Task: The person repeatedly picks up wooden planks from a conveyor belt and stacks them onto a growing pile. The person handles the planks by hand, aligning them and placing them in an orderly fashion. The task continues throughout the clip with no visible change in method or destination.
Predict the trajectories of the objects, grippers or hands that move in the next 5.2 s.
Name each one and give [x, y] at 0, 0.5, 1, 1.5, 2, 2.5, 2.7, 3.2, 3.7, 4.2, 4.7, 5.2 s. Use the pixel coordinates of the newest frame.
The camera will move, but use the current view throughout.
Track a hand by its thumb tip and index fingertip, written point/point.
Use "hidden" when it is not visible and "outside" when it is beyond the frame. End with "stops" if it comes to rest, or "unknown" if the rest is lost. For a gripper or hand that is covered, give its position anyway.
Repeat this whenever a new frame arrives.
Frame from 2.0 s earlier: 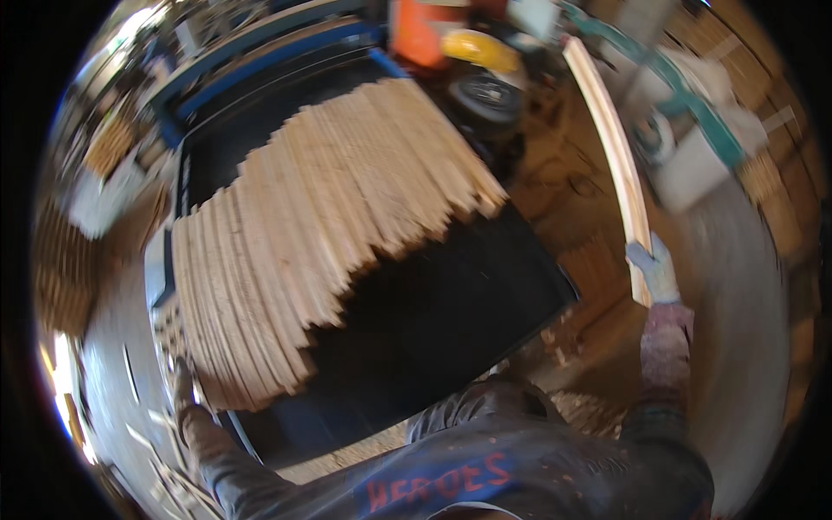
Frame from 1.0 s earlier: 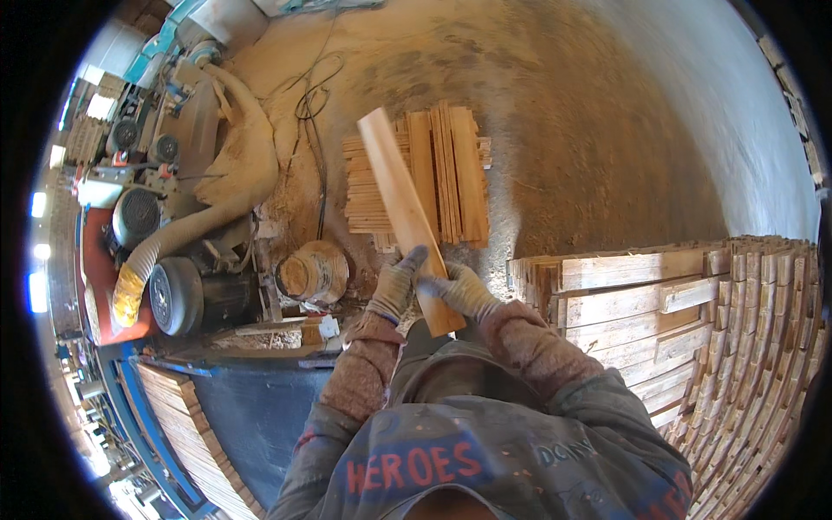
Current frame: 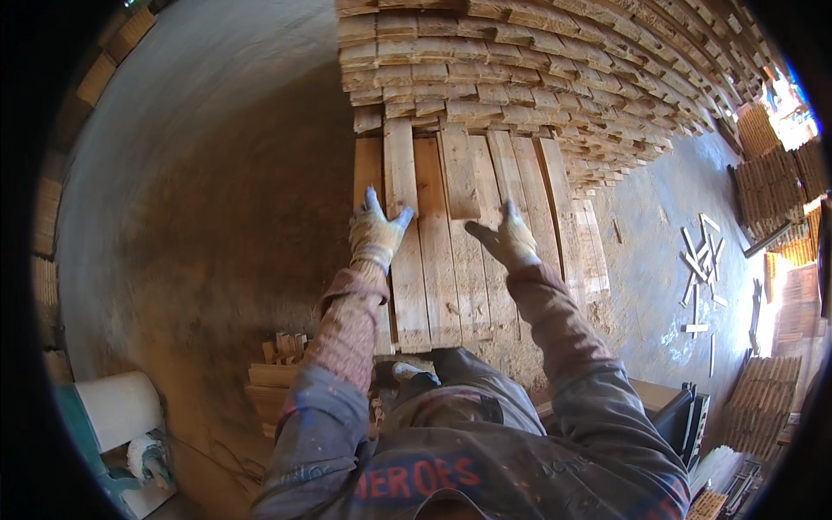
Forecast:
pale wooden plank: [404, 234] [405, 222] [395, 233] [405, 229] [416, 263] [434, 252] [434, 252] [434, 252] hidden hidden hidden hidden
wooden plank: [465, 234] [461, 226] [487, 221] [500, 223] [500, 241] [420, 287] [420, 286] [423, 292] [475, 286] [553, 274] stops
wooden plank: hidden hidden hidden hidden hidden [461, 248] [461, 248] [461, 248] [461, 248] [452, 236] [512, 274] [532, 242]
left hand: [405, 214]/[367, 192] [420, 187]/[392, 153] [392, 176]/[371, 185] [412, 213]/[403, 210] [424, 335]/[401, 344] [442, 292]/[389, 264] [446, 296]/[393, 252] [439, 292]/[405, 245] [462, 312]/[437, 249] [466, 331]/[472, 293] [567, 363]/[510, 307] [488, 247]/[453, 244]
right hand: [465, 229]/[503, 206] [443, 191]/[475, 148] [456, 255]/[489, 217] [389, 175]/[420, 138] [480, 282]/[516, 242] [434, 316]/[441, 288] [480, 345]/[467, 298] [517, 287]/[511, 271] [734, 317]/[728, 305] [567, 264]/[582, 245] [564, 291]/[543, 274] [639, 253]/[631, 252]

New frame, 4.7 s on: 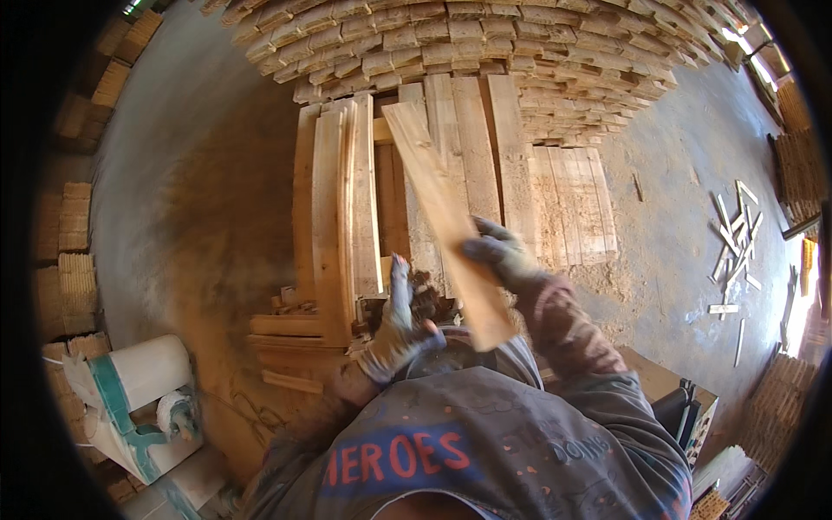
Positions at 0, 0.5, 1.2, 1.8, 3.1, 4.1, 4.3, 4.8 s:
wooden plank: [449, 224] [483, 188] [491, 182] hidden hidden hidden hidden hidden
wide bundle of wooden planks: hidden [425, 197] [464, 184] [450, 184] [461, 194] [461, 185] [461, 185] [436, 191]
small bundle of wooden planks: hidden hidden hidden hidden [333, 193] [323, 207] [343, 195] [387, 203]
left hand: [434, 330]/[402, 258] [423, 195]/[395, 194] [462, 196]/[456, 199] [443, 218]/[428, 209] [440, 200]/[436, 201] [309, 218]/[309, 215] [318, 218]/[314, 215] [389, 205]/[389, 202]
right hand: [470, 243]/[464, 223] [623, 204]/[618, 204] [488, 196]/[493, 189] [444, 227]/[490, 182] [479, 211]/[508, 191] [327, 214]/[352, 200] [349, 224]/[385, 200] [506, 184]/[532, 178]

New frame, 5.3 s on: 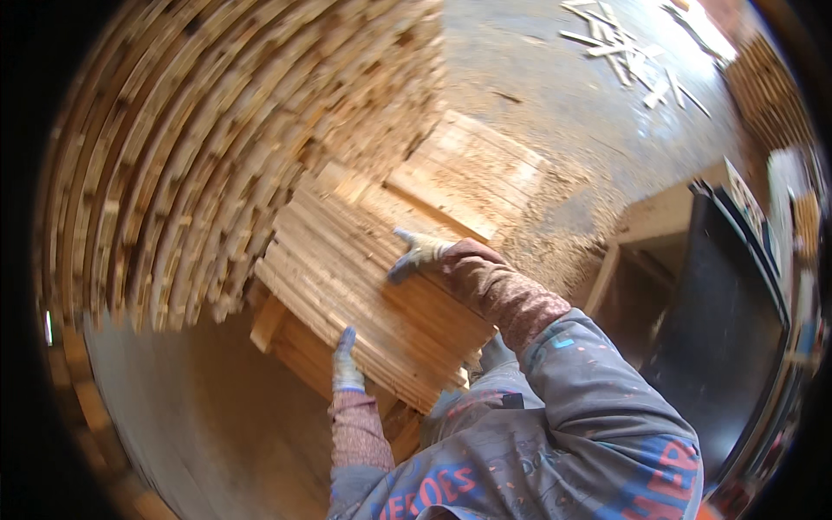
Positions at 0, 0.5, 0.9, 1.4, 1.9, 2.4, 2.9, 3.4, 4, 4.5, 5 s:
wide bundle of wooden planks: [370, 286] [628, 281] [693, 357] [732, 272] [731, 251] stops
wooden plank: hidden hidden hidden hidden [434, 335] [347, 398] [311, 379] [314, 401] hidden hidden hidden
wooden plank: [292, 279] [292, 279] [292, 279] [292, 279] [292, 279] [291, 279] [415, 229] [421, 229] hidden hidden hidden
small bundle of wooden planks: hidden hidden hidden hidden hidden hidden [325, 359] [321, 390] [323, 367] [326, 358] [320, 341]
small bundle of wooden planks: hidden hidden hidden hidden hidden hidden [386, 253] [402, 248] [406, 256] [393, 283] [739, 349]
left hand: [345, 335]/[349, 330] [600, 267]/[583, 228] [727, 336]/[721, 306] [732, 275]/[742, 246] [426, 385]/[391, 340] [367, 439]/[333, 420] [344, 383]/[318, 391] [326, 404]/[334, 397] [333, 380]/[341, 374] [328, 371]/[341, 366] [352, 351]/[370, 339]
right hand: [389, 277]/[393, 235] [663, 334]/[678, 301] [686, 393]/[686, 399] [735, 296]/[723, 320] [699, 234]/[709, 226] [322, 275]/[293, 241] [430, 246]/[449, 226] [423, 230]/[431, 219] [409, 260]/[406, 249] [391, 275]/[404, 247] [761, 344]/[752, 333]

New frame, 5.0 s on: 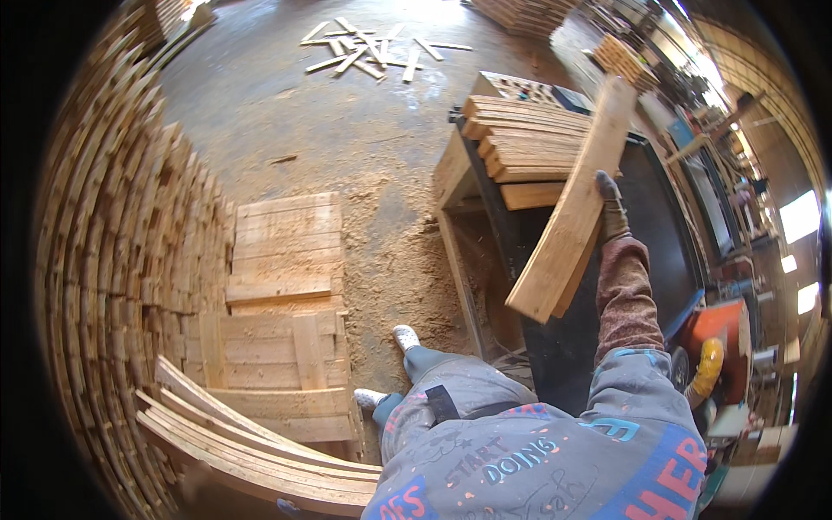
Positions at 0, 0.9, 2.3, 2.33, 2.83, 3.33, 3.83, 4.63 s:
small bundle of wooden planks: [254, 458] [598, 221] [566, 198] stops
small bundle of wooden planks: [578, 201] [617, 303] [590, 238] [584, 235] hidden hidden hidden [589, 237]
small bundle of wooden planks: hidden hidden hidden hidden [266, 415] [251, 408] [354, 291] [612, 286]
wooden plank: [309, 354] [309, 354] [309, 354] [309, 354] [309, 354] [322, 401] [228, 399] [272, 334]
wooden plank: [212, 351] [212, 351] [212, 351] [212, 351] [212, 351] [212, 351] [246, 404] [263, 357]
left hand: [279, 449]/[288, 432] [610, 238]/[601, 209] [454, 215]/[447, 199] [424, 238]/[413, 221] [269, 429]/[276, 435] [308, 434]/[291, 434] [258, 439]/[219, 423] [268, 370]/[266, 354]
right hand: [600, 178]/[589, 179] [610, 294]/[645, 309] [581, 219]/[605, 213] [581, 216]/[606, 206] [258, 397]/[255, 371] [287, 433]/[258, 387] [363, 322]/[357, 284] [608, 267]/[622, 287]

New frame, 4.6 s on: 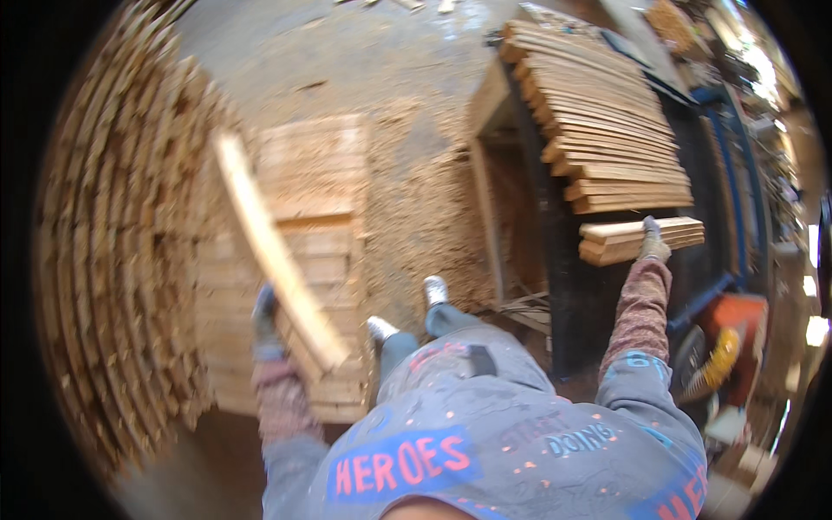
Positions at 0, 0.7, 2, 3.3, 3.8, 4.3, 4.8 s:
small bundle of wooden planks: [642, 239] [624, 216] stops
wooden plank: [279, 253] [380, 179] [627, 218] hidden hidden hidden hidden
wooden plank: [273, 279] [335, 200] [636, 233] hidden hidden hidden hidden
small bundle of wooden planks: hidden hidden [280, 362] [288, 396] [280, 373] [266, 352] [254, 253]
small bundle of wooden planks: hidden hidden [279, 256] [250, 278] [273, 299] [269, 321] [571, 209]
left hand: [272, 291]/[272, 275] [341, 186]/[354, 192] [402, 273]/[402, 269] [297, 392]/[298, 393] [294, 375]/[296, 369] [276, 365]/[287, 359] [247, 276]/[263, 254]
right hand: [642, 217]/[653, 242] [411, 233]/[403, 215] [647, 212]/[638, 225] [254, 275]/[260, 268] [265, 293]/[278, 280] [262, 334]/[265, 307] [598, 213]/[582, 157]

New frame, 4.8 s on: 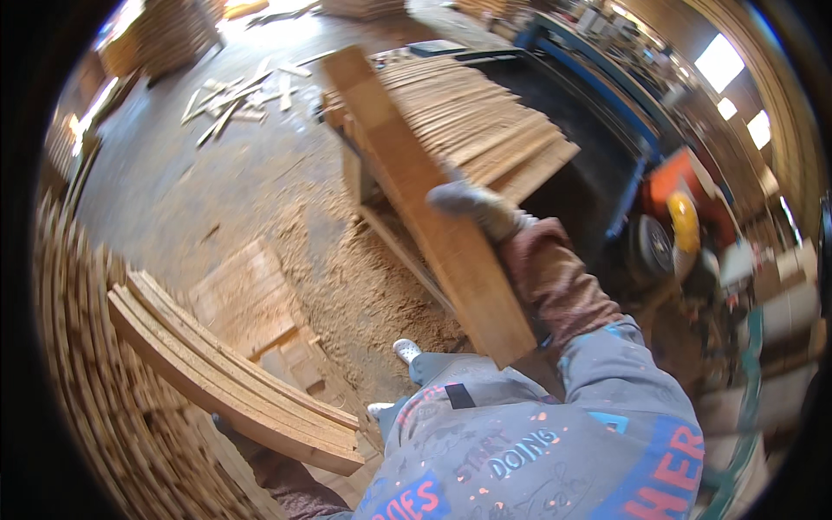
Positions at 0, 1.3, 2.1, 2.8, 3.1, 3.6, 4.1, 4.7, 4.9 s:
small bundle of wooden planks: [227, 383] [655, 229] [602, 243] [595, 230] [583, 225] [561, 184] [561, 184] hidden hidden
small bundle of wooden planks: [429, 208] [655, 254] [612, 258] [608, 242] [597, 242] [592, 213] [592, 213] hidden hidden
wooden plank: hidden hidden hidden hidden hidden hidden hidden [288, 387] [328, 428]
left hand: [230, 404]/[235, 382] [641, 252]/[626, 214] [556, 279]/[553, 248] [560, 260]/[558, 229] [565, 240]/[569, 226] [393, 67]/[385, 71] [386, 87]/[381, 87] [243, 317]/[245, 325] [333, 461]/[335, 465]
right hand: [436, 195]/[417, 164] [641, 267]/[633, 261] [601, 274]/[598, 269] [598, 241]/[589, 247] [592, 246]/[585, 258] [643, 272]/[644, 273] [633, 279]/[638, 280] [512, 197]/[512, 188] [420, 177]/[414, 167]

